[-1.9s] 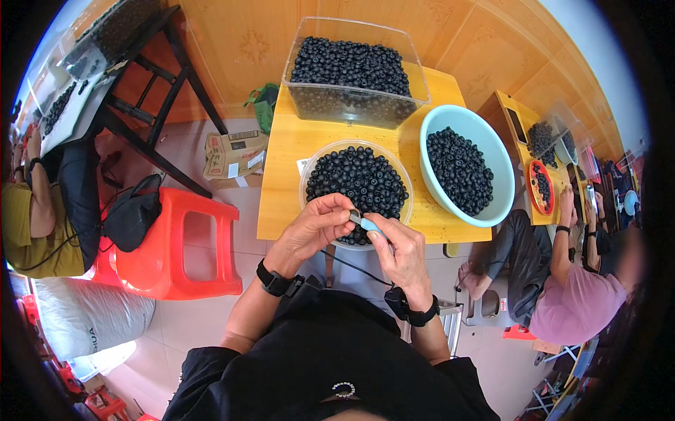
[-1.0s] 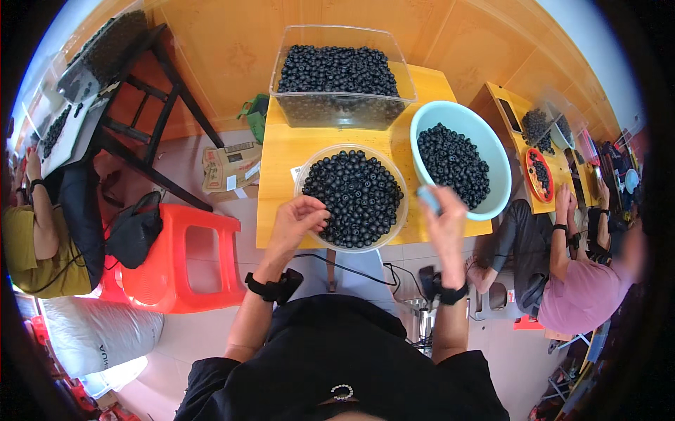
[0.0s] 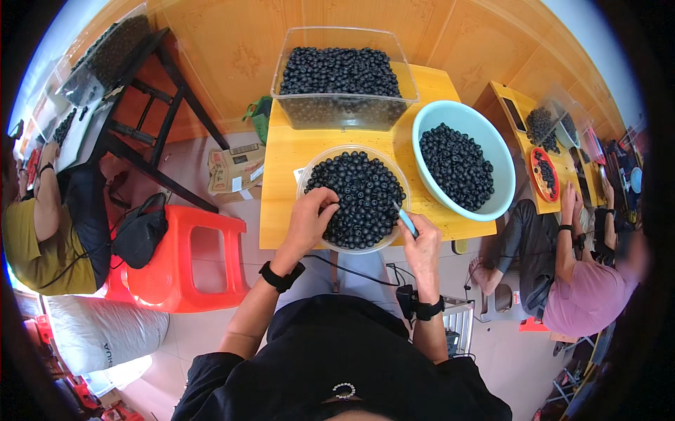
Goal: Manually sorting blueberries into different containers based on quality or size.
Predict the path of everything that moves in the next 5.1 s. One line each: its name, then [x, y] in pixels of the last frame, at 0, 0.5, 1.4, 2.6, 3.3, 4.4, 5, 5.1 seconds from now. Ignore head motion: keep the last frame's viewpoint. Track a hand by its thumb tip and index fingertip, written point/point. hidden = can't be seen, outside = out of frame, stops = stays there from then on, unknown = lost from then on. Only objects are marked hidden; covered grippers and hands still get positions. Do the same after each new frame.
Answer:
small knife with light blue handle: [406, 220] [378, 226] [364, 231] [381, 225] [373, 230] [414, 219] [364, 233] [362, 233]
dark round berry: hidden [346, 214] [351, 220] [350, 225] [354, 242] hidden hidden hidden
left hand: [336, 208]/[334, 202] [339, 214]/[348, 202] [344, 222]/[349, 213] [343, 225]/[343, 219] [349, 240]/[347, 232] [350, 222]/[349, 214] [339, 221]/[342, 214] [339, 220]/[342, 213]
right hand: [403, 223]/[405, 216] [375, 229]/[375, 220] [366, 237]/[366, 228] [367, 231]/[370, 218] [355, 242]/[355, 236] [403, 220]/[406, 214] [364, 238]/[364, 228] [362, 239]/[362, 229]

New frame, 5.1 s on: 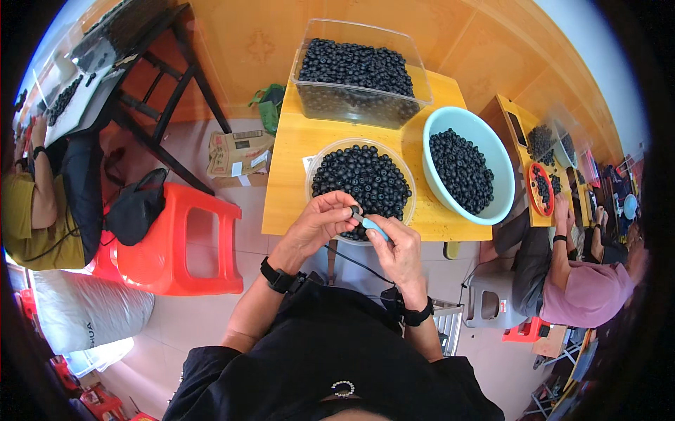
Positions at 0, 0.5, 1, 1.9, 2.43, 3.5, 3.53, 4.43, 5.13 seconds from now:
small knife with light blue handle: [370, 224] [368, 224] [377, 206] [370, 222] [488, 184] [392, 220] [389, 220] [369, 224] [368, 220]
dark round berry: [354, 210] [355, 213] [351, 223] [351, 233] hidden hidden hidden hidden hidden
left hand: [348, 210]/[351, 203] [347, 211]/[351, 205] [344, 217]/[348, 211] [347, 230]/[346, 220] [327, 201]/[327, 195] [354, 207]/[356, 197] [353, 206]/[356, 196] [349, 209]/[354, 205] [348, 206]/[353, 204]
right hand: [370, 230]/[370, 221] [368, 230]/[370, 220] [378, 210]/[381, 203] [354, 233]/[353, 228] [467, 183]/[480, 170] [388, 223]/[390, 213] [386, 224]/[387, 214] [369, 233]/[372, 219] [369, 226]/[371, 214]

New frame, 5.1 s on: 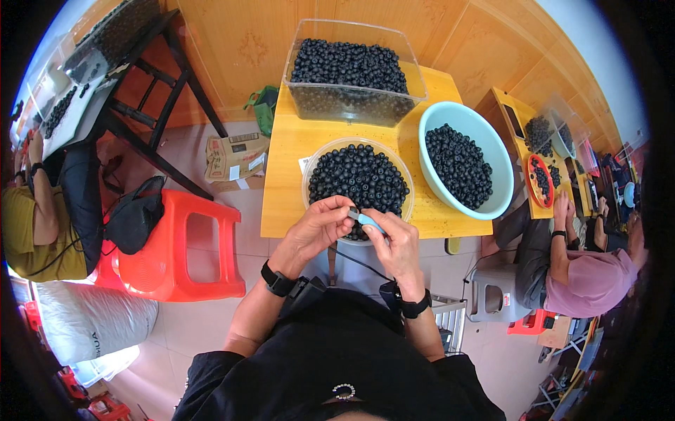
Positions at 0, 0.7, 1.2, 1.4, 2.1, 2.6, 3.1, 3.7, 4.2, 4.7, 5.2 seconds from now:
small knife with light blue handle: [366, 220] [383, 212] [370, 221] [413, 199] [333, 168] [346, 191] [377, 210] [366, 224] [362, 223] [389, 203] [368, 223]
dark round berry: [352, 210] [348, 215] [351, 231] hidden hidden hidden hidden hidden hidden hidden hidden
dark round berry: hidden hidden hidden hidden hidden hidden [343, 208] [352, 214] [349, 216] [341, 225] [348, 221]
left hand: [345, 207]/[350, 204] [340, 212]/[345, 207] [347, 226]/[349, 217] [341, 216]/[341, 211] [327, 211]/[327, 208] [327, 206]/[332, 201] [336, 210]/[346, 198] [342, 213]/[349, 204] [340, 214]/[343, 207] [332, 226]/[337, 219] [338, 219]/[342, 210]
right hand: [368, 226]/[368, 214] [376, 215]/[379, 204] [354, 233]/[352, 228] [400, 203]/[399, 197] [341, 179]/[340, 168] [345, 202]/[345, 190] [371, 217]/[370, 205] [367, 231]/[367, 221] [363, 231]/[364, 218] [390, 210]/[391, 205] [351, 233]/[355, 217]

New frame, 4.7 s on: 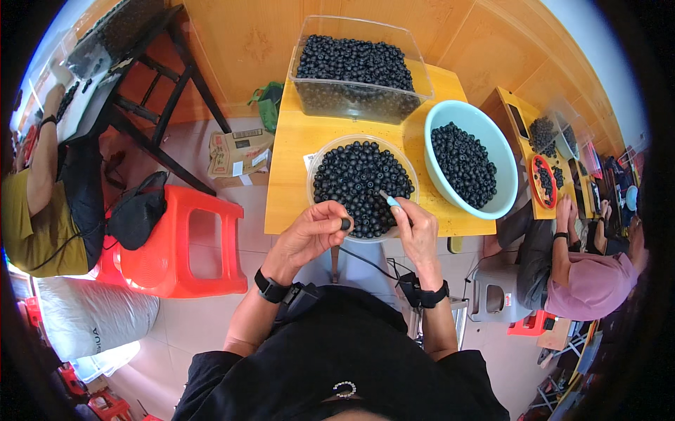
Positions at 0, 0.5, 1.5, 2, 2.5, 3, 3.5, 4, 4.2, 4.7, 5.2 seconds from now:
small knife with light blue handle: [392, 202] [372, 222] [457, 192] [391, 220] [396, 220] [381, 225] [369, 228] [393, 202] [393, 212] [368, 231] [375, 228]
dark round berry: hidden hidden hidden hidden hidden [354, 213] [356, 217] [354, 231] [351, 220] stops
left hand: [336, 224]/[341, 217] [341, 217]/[346, 208] [321, 214]/[320, 210] [357, 230]/[360, 217] [357, 215]/[354, 207] [346, 211]/[354, 203] [347, 216]/[352, 207] [346, 225]/[348, 220] [344, 220]/[345, 214] stops
right hand: [394, 209]/[395, 204] [355, 231]/[359, 215] [442, 196]/[447, 184] [386, 226]/[388, 219] [388, 225]/[389, 219] [381, 229]/[380, 221] [371, 233]/[371, 224] [394, 212]/[397, 206] [396, 218]/[398, 210] [370, 237]/[371, 224] [372, 236]/[375, 222]

